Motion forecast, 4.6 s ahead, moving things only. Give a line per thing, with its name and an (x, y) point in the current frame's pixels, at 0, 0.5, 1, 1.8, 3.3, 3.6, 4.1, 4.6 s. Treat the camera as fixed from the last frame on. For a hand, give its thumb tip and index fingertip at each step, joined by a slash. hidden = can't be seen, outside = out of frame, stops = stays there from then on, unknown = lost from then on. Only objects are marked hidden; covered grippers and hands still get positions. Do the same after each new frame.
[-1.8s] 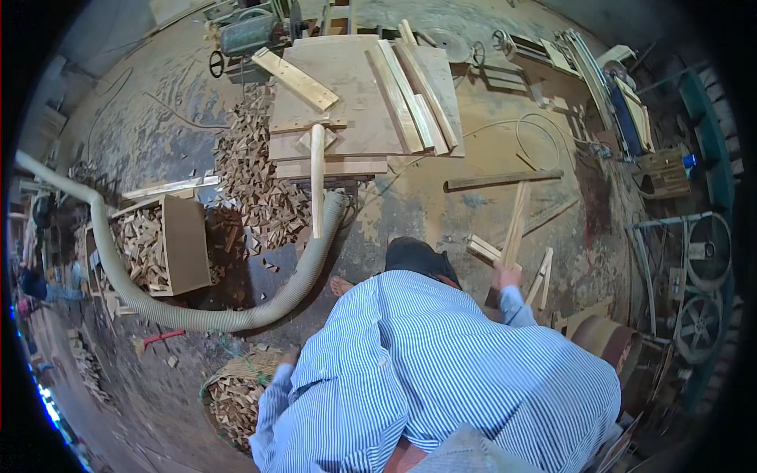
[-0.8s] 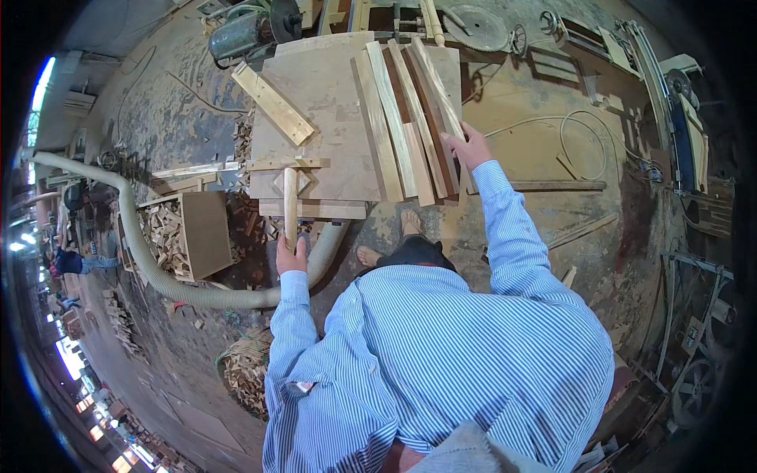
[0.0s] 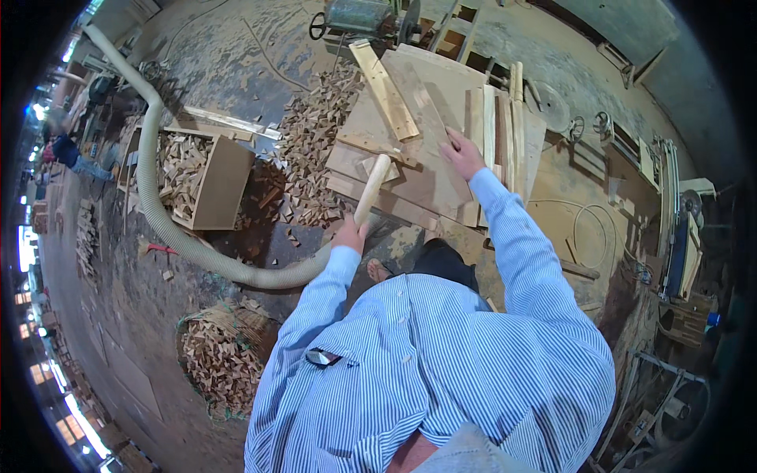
plywood sliding saw table with handle and angled fence: (416, 144) (418, 144) (418, 144) (422, 133) (431, 103) (426, 116) (428, 113) (436, 87)
tan wood strip: (438, 128) (413, 110) (411, 108) (417, 99) (428, 66) (418, 85) (414, 71) (425, 52)
left hand: (366, 223)/(353, 224) (328, 358)/(327, 365) (296, 270)/(285, 270) (378, 201)/(364, 203) (387, 170)/(373, 168) (380, 187)/(367, 186) (384, 182)/(370, 183) (396, 147)/(383, 149)
right hand: (441, 147)/(444, 129) (416, 122)/(422, 114) (412, 113)/(417, 106) (416, 102)/(421, 99) (432, 78)/(437, 77) (423, 91)/(428, 94) (417, 77)/(419, 81) (427, 54)/(426, 57)

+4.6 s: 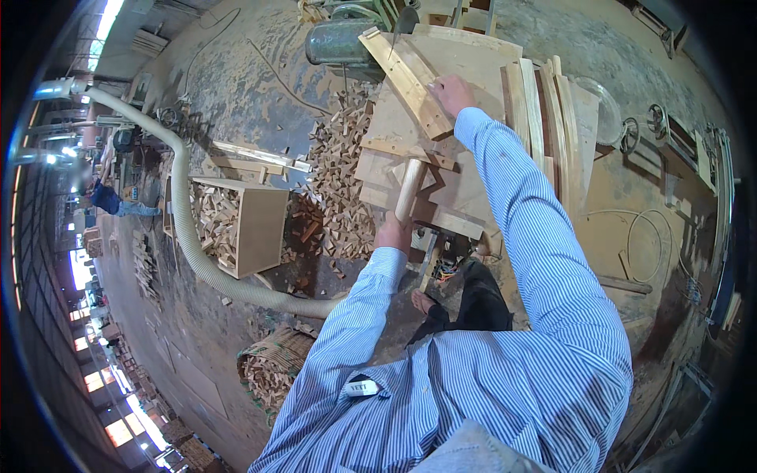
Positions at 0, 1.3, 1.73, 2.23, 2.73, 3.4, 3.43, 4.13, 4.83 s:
plywood sliding saw table with handle and angled fence: (452, 128) (445, 168) (449, 143) (452, 127) (446, 157) (448, 157) (448, 155) (451, 130) (443, 169)
tan wood strip: (431, 82) (418, 115) (424, 91) (427, 80) (431, 119) (417, 98) (417, 95) (428, 83) (411, 107)
left hand: (409, 219)/(395, 222) (398, 264)/(386, 263) (404, 237)/(391, 238) (406, 220)/(393, 223) (399, 253)/(387, 254) (401, 253)/(389, 253) (401, 250)/(389, 251) (406, 226)/(391, 227) (398, 264)/(385, 262)
right hand: (432, 86)/(434, 87) (423, 123)/(428, 120) (429, 96)/(431, 96) (433, 87)/(435, 86) (436, 125)/(441, 120) (421, 103)/(424, 103) (422, 101)/(424, 101) (432, 91)/(435, 86) (417, 114)/(421, 110)

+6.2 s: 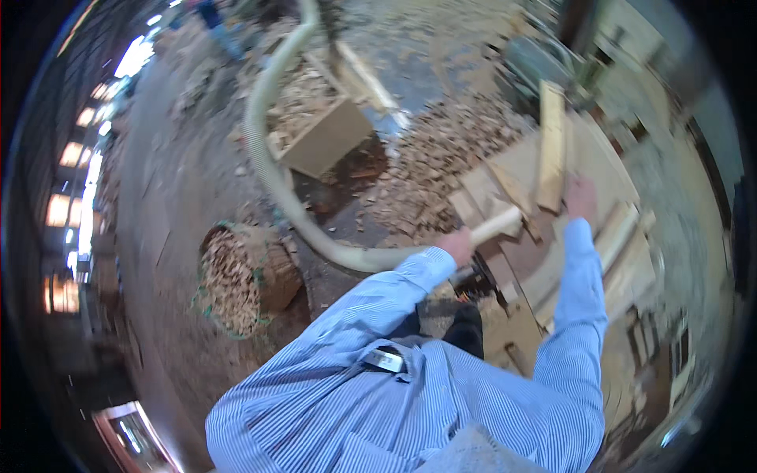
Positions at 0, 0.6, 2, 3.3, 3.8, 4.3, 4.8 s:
plywood sliding saw table with handle and angled fence: (558, 219) (537, 217) (542, 215) (560, 203) (537, 217) (545, 213) (562, 198)
tan wood strip: (572, 156) (555, 147) (557, 155) (582, 142) (555, 143) (561, 132) (578, 123)
left hand: (469, 245)/(462, 239) (451, 258)/(443, 248) (453, 254)/(444, 246) (474, 239)/(463, 231) (446, 259)/(440, 248) (457, 254)/(448, 245) (481, 237)/(471, 227)
right hand: (571, 176)/(575, 175) (554, 162)/(555, 167) (557, 168)/(561, 168) (581, 152)/(586, 152) (558, 152)/(558, 150) (563, 140)/(564, 138) (576, 130)/(577, 130)

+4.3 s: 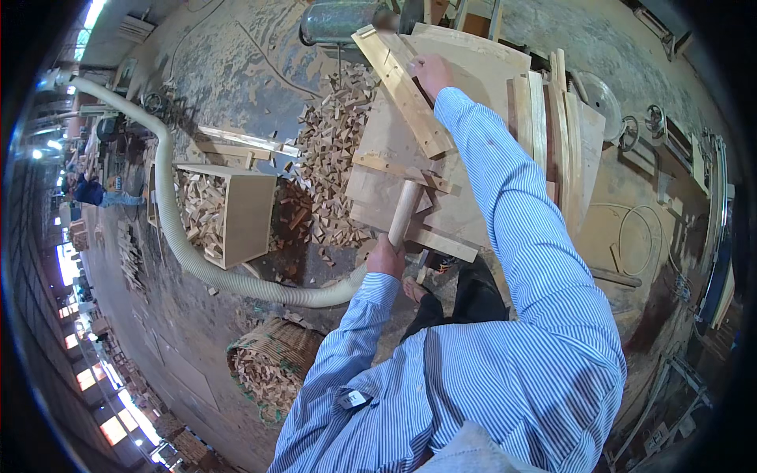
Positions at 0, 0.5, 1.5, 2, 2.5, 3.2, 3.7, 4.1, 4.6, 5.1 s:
plywood sliding saw table with handle and angled fence: (451, 142) (459, 114) (445, 160) (455, 132) (458, 119) (446, 160) (445, 162) (451, 141) (457, 112) (452, 132)
tan wood strip: (407, 58) (415, 35) (401, 65) (407, 47) (408, 36) (407, 73) (394, 60) (397, 47) (406, 27) (408, 43)
left hand: (403, 244)/(389, 242) (410, 213)/(395, 212) (398, 257)/(385, 254) (405, 236)/(390, 234) (407, 223)/(392, 222) (398, 259)/(385, 255) (397, 264)/(384, 262) (402, 248)/(389, 246) (410, 220)/(395, 221) (405, 237)/(389, 233)
right hand: (414, 64)/(415, 60) (419, 43)/(420, 42) (406, 68)/(412, 72) (409, 48)/(416, 52) (412, 42)/(417, 42) (411, 78)/(419, 79) (396, 60)/(405, 64) (399, 48)/(407, 51) (411, 33)/(417, 33) (406, 48)/(415, 54)

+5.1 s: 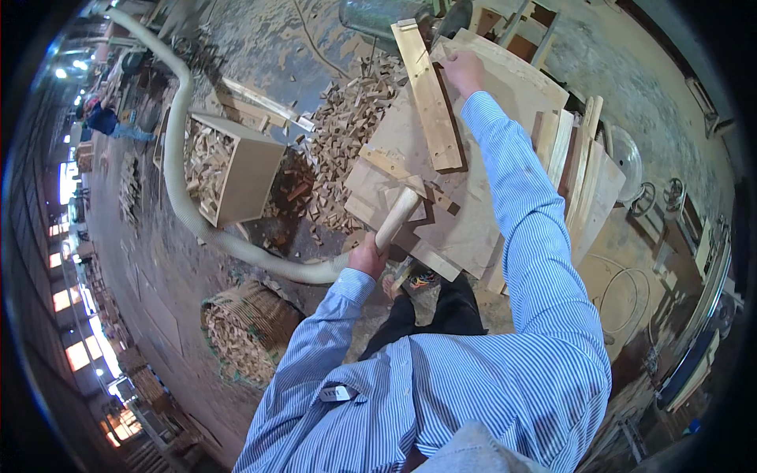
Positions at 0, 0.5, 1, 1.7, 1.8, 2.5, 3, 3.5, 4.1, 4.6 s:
plywood sliding saw table with handle and angled fence: (459, 161) (444, 186) (440, 196) (445, 215) (445, 215) (450, 215) (438, 211) (438, 200) (449, 184) (470, 150)
tan wood strip: (442, 53) (453, 101) hidden hidden hidden hidden hidden hidden hidden hidden
tan wood strip: (544, 148) (544, 148) (544, 148) (544, 148) (544, 148) (499, 234) (475, 195) (440, 156) (450, 137) (466, 99)
left hand: (388, 247)/(375, 239) (381, 265)/(373, 258) (376, 271)/(368, 264) (337, 284)/(335, 282) (324, 289)/(317, 286) (338, 285)/(333, 278) (359, 285)/(345, 271) (377, 267)/(360, 261) (386, 254)/(371, 252) (401, 224)/(386, 220)
right hand: (439, 58)/(447, 66) (457, 96)/(460, 96) (273, 205)/(268, 174) (506, 279)/(525, 270) (510, 282)/(528, 273) (472, 275)/(496, 266) (467, 209)/(482, 203) (433, 156)/(445, 151) (443, 136)/(451, 131) (462, 102)/(470, 101)

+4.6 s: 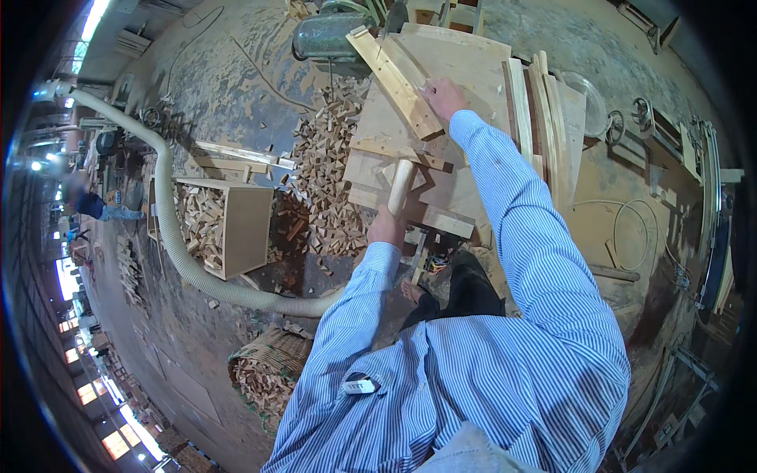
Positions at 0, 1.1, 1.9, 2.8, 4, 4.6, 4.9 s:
plywood sliding saw table with handle and angled fence: (442, 128) (437, 158) (444, 128) (436, 166) (443, 123) (436, 153) (434, 163)
tan wood strip: (425, 86) (418, 117) (423, 83) (424, 127) (421, 74) (425, 111) (409, 107)
left hand: (402, 214)/(387, 215) (397, 243)/(383, 243) (406, 216)/(391, 215) (396, 247)/(382, 245) (406, 209)/(391, 208) (397, 238)/(383, 238) (396, 253)/(382, 250)
right hand: (422, 90)/(429, 88) (423, 119)/(428, 119) (420, 80)/(424, 81) (427, 126)/(435, 124) (416, 74)/(423, 74) (424, 108)/(430, 101) (412, 113)/(417, 107)

